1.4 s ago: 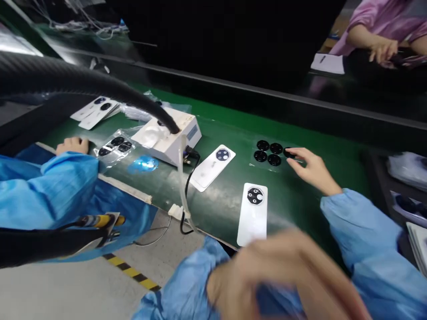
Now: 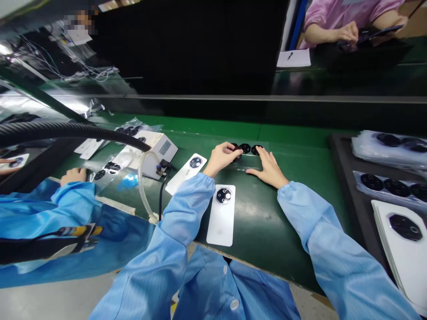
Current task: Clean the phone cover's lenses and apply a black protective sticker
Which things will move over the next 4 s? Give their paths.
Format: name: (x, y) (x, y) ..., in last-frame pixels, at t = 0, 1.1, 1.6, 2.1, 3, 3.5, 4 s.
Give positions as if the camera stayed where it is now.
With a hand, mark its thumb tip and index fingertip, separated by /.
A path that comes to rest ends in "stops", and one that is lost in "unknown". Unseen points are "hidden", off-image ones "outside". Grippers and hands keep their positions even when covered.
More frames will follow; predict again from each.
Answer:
black octagonal protective sticker: (236, 151) (222, 177) (204, 178) (206, 182) (221, 194) stops
left hand: (243, 152)/(238, 151) (225, 189)/(223, 166) (210, 188)/(205, 171) (210, 188)/(203, 172) (220, 202)/(220, 183) stops
right hand: (247, 169)/(255, 146) (219, 176)/(220, 161) unknown

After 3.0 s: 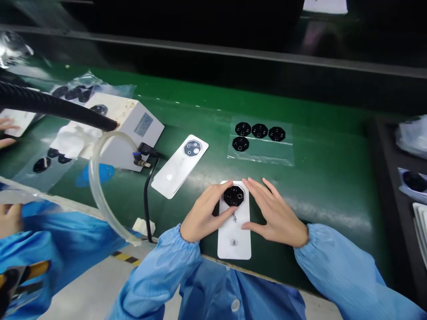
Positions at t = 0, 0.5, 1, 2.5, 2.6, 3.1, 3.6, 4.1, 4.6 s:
left hand: (233, 206)/(234, 182) (234, 207)/(235, 180) (235, 205)/(236, 179) (232, 202)/(237, 175) stops
right hand: (241, 227)/(245, 182) (240, 227)/(243, 182) (240, 226)/(242, 182) (239, 226)/(240, 186) (239, 226)/(240, 186) (240, 227)/(238, 193) unknown

